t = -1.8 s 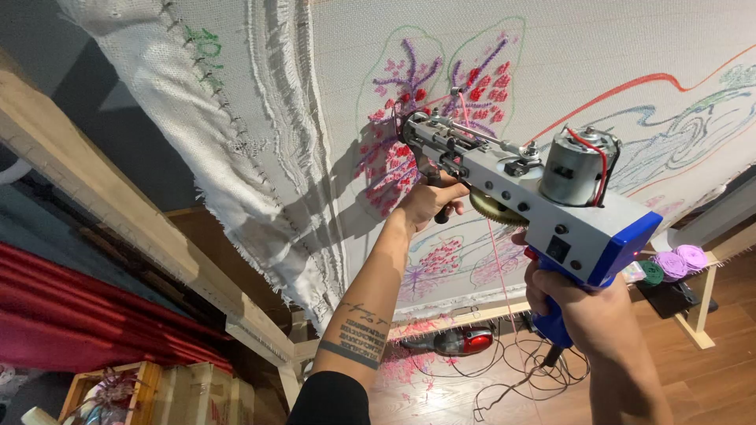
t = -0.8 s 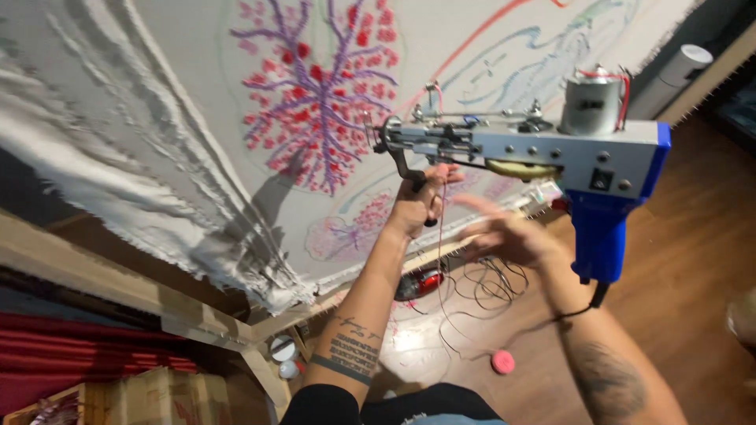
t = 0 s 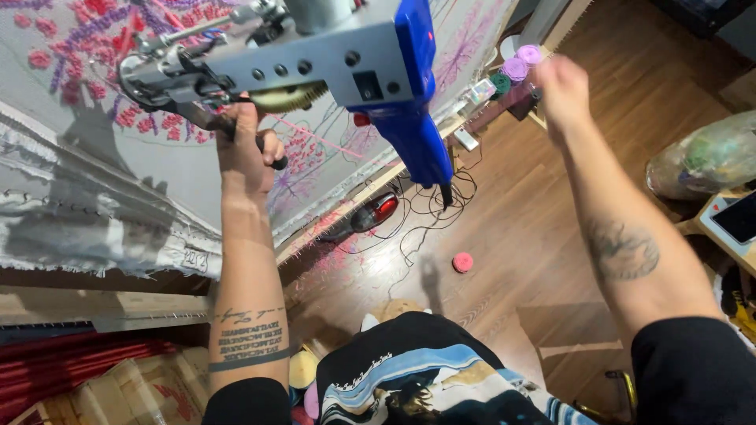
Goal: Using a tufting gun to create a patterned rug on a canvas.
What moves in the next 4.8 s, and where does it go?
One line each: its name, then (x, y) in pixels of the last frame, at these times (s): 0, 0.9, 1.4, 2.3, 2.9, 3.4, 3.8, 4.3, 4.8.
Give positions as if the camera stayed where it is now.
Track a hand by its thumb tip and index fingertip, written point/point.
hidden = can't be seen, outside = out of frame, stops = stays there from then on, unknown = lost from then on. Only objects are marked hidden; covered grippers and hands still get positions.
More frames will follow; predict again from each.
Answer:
blue and silver tufting gun: (313, 71) (285, 133) (287, 111) (327, 74) (308, 55) (304, 60) (267, 64) (245, 74) (266, 69)
pink yarn strand: (331, 144) (136, 69) (190, 119) (266, 190) (254, 173) (249, 170) (253, 161) (239, 163) (241, 161)
left hand: (242, 105)/(248, 105) (211, 145)/(225, 143) (227, 159)/(229, 166) (233, 100)/(233, 89) (205, 85)/(218, 80) (195, 81)/(211, 77) (189, 74)/(200, 73) (170, 66)/(187, 84) (193, 67)/(198, 60)
right hand: (535, 66)/(531, 81) (418, 86)/(403, 79) (375, 130)/(336, 114) (341, 131)/(345, 127) (327, 123)/(325, 104) (322, 124)/(319, 109) (256, 137)/(269, 143) (245, 138)/(239, 129) (264, 127)/(271, 148)

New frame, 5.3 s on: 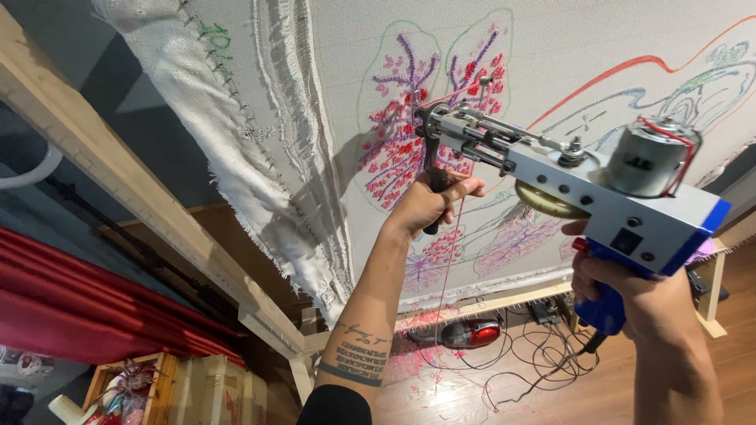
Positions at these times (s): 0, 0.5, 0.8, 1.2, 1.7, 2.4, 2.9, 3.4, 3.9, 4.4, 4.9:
blue and silver tufting gun: (579, 191) (593, 202) (586, 203) (582, 197) (554, 189) (503, 172) (506, 171) (583, 185) (616, 195) (617, 190) (579, 190)
pink yarn strand: (450, 260) (451, 262) (452, 265) (449, 263) (438, 252) (427, 223) (424, 222) (452, 249) (458, 255) (458, 258) (448, 258)
left hand: (473, 184)/(479, 185) (478, 199)/(475, 203) (476, 196)/(484, 197) (472, 188)/(479, 194) (459, 174)/(466, 185) (444, 149)/(440, 150) (445, 148)/(444, 149) (474, 174)/(486, 173) (490, 187)/(495, 185) (489, 182)/(493, 191) (476, 187)/(480, 193)
right hand: (586, 276)/(574, 229) (610, 281)/(612, 225) (607, 284)/(587, 249) (598, 279)/(575, 240) (569, 267)/(554, 229) (505, 237)/(497, 218) (506, 232)/(500, 220) (594, 270)/(580, 223) (628, 282)/(604, 232) (631, 277)/(599, 228) (601, 274)/(570, 236)

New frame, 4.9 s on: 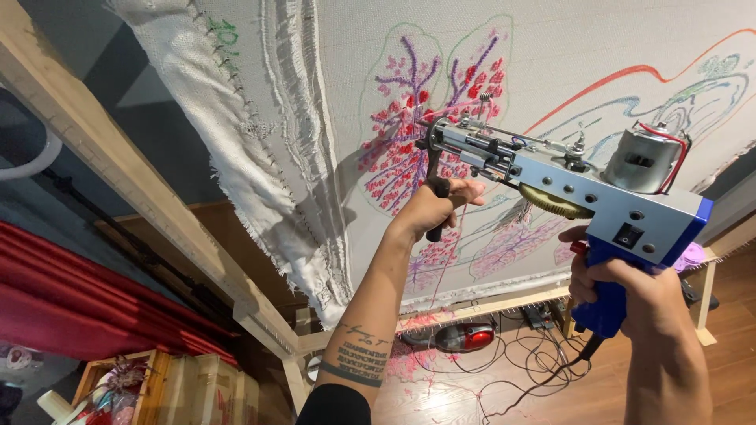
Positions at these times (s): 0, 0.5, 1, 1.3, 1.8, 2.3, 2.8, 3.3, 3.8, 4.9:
blue and silver tufting gun: (579, 192) (567, 188) (549, 187) (514, 176) (507, 170) (529, 176) (607, 202) (608, 218) stops
pink yarn strand: (448, 257) (454, 256) (444, 246) (436, 231) (434, 215) (434, 221) (455, 253) (487, 257) (473, 254) (480, 251)
left hand: (478, 187)/(480, 194) (471, 184)/(472, 195) (468, 172)/(471, 180) (454, 160)/(450, 158) (447, 150)/(446, 155) (459, 154)/(462, 154) (488, 168)/(500, 175) (407, 125)/(391, 133) (416, 146)/(416, 148) (405, 129)/(408, 130)
right hand: (598, 274)/(569, 237) (584, 268)/(558, 229) (558, 262)/(551, 225) (511, 239)/(510, 223) (508, 233)/(507, 199) (535, 240)/(534, 197) (616, 285)/(594, 236) (613, 296)/(604, 246) (613, 296)/(602, 248) (613, 297)/(597, 251)

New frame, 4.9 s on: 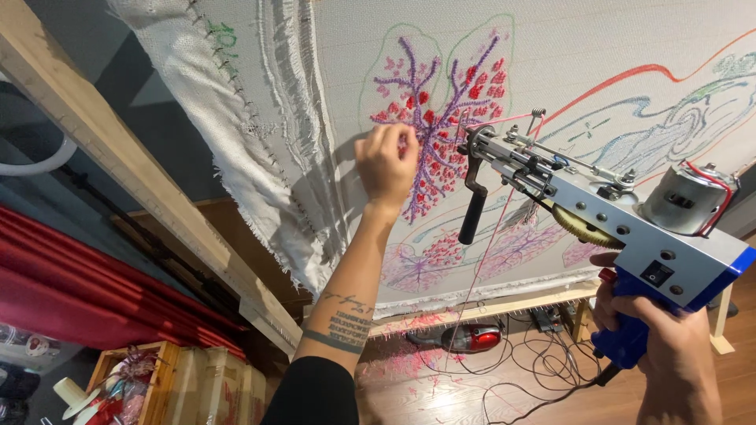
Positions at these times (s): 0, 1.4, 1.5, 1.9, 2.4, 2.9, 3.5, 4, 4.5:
blue and silver tufting gun: (612, 222) (600, 217) (601, 219) (602, 222) (580, 231) (587, 226) (582, 220) (565, 201) (555, 188)
pink yarn strand: (483, 257) (473, 257) (471, 257) (472, 259) (451, 270) (452, 267) (455, 267) (448, 261) (449, 251)
left hand: (409, 132)/(412, 133) (415, 127)/(401, 126) (404, 125)/(402, 128) (436, 193)/(449, 174) (483, 207)/(483, 218) (473, 199)/(483, 202) (480, 211)/(484, 215) (472, 190)/(475, 183) (475, 178)/(475, 173)
right hand: (620, 308)/(604, 259) (614, 308)/(600, 259) (613, 308)/(596, 259) (617, 307)/(590, 259) (594, 304)/(592, 261) (606, 307)/(593, 265) (607, 303)/(588, 250) (581, 283)/(569, 238) (568, 266)/(568, 229)

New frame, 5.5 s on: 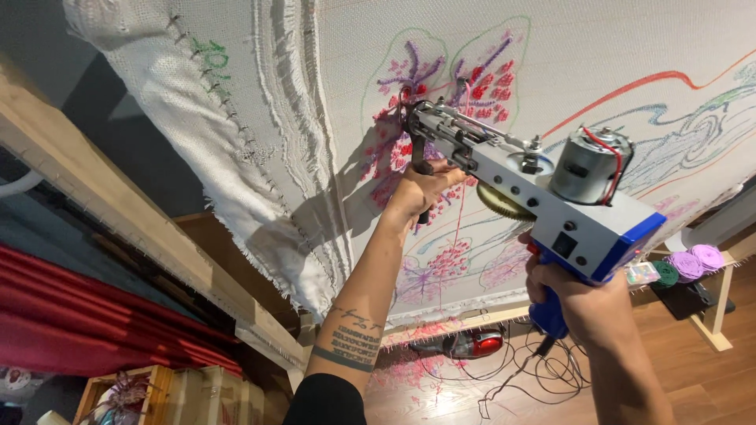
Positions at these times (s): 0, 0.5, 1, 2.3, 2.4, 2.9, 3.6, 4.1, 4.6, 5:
blue and silver tufting gun: (534, 198) (599, 221) (600, 222) (533, 193) (533, 193) (575, 207) (631, 229) (643, 230) (650, 242) (636, 249)
pink yarn strand: (445, 250) (461, 282) (463, 283) (455, 243) (448, 245) (457, 268) (476, 286) (481, 285) (490, 281) (486, 287)
left hand: (460, 176)/(459, 177) (484, 199)/(493, 202) (488, 217)/(488, 219) (466, 172)/(462, 172) (467, 174)/(468, 172) (477, 192)/(482, 184) (503, 217)/(504, 213) (506, 212)/(506, 199) (414, 138)/(424, 140) (441, 206)/(472, 196)
right hand: (540, 278)/(537, 241) (615, 319)/(596, 265) (622, 327)/(604, 270) (533, 273)/(534, 235) (534, 270)/(532, 236) (585, 298)/(575, 247) (653, 337)/(617, 277) (659, 338)/(623, 276) (658, 347)/(632, 287) (659, 350)/(622, 288)

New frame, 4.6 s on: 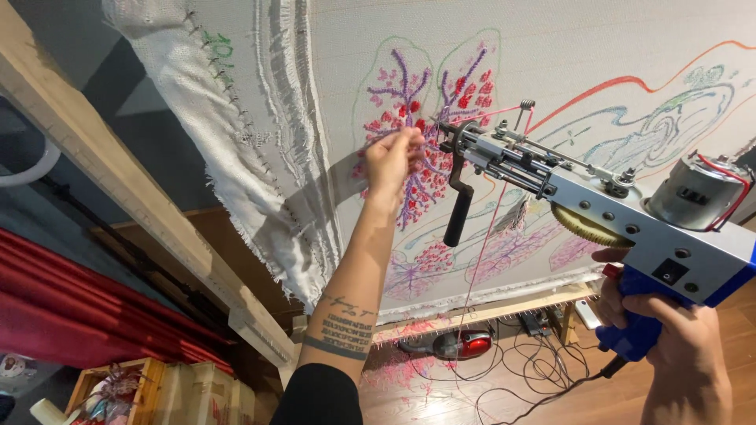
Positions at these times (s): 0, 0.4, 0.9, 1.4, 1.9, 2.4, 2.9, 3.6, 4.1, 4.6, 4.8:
blue and silver tufting gun: (614, 215) (602, 220) (570, 219) (574, 215) (567, 200) (560, 191) (530, 180) (506, 176) (524, 178) (583, 198) (593, 197)
pink yarn strand: (478, 257) (475, 262) (451, 277) (452, 275) (451, 267) (450, 261) (449, 243) (448, 231) (452, 234) (461, 259) (466, 258)
left hand: (410, 133)/(418, 135) (434, 194)/(463, 186) (470, 211)/(476, 209) (471, 206)/(477, 210) (473, 199)/(479, 203) (468, 198)/(474, 200) (463, 175)/(467, 180) (455, 170)/(455, 174) (462, 166)/(459, 167) (474, 182)/(485, 187) (483, 181)/(495, 186)
right hand: (623, 304)/(601, 256) (623, 305)/(592, 256) (596, 300)/(567, 263) (601, 293)/(566, 254) (593, 282)/(560, 243) (583, 272)/(553, 234) (543, 261)/(539, 221) (515, 249)/(510, 215) (531, 254)/(527, 215) (600, 283)/(571, 235) (610, 287)/(579, 235)

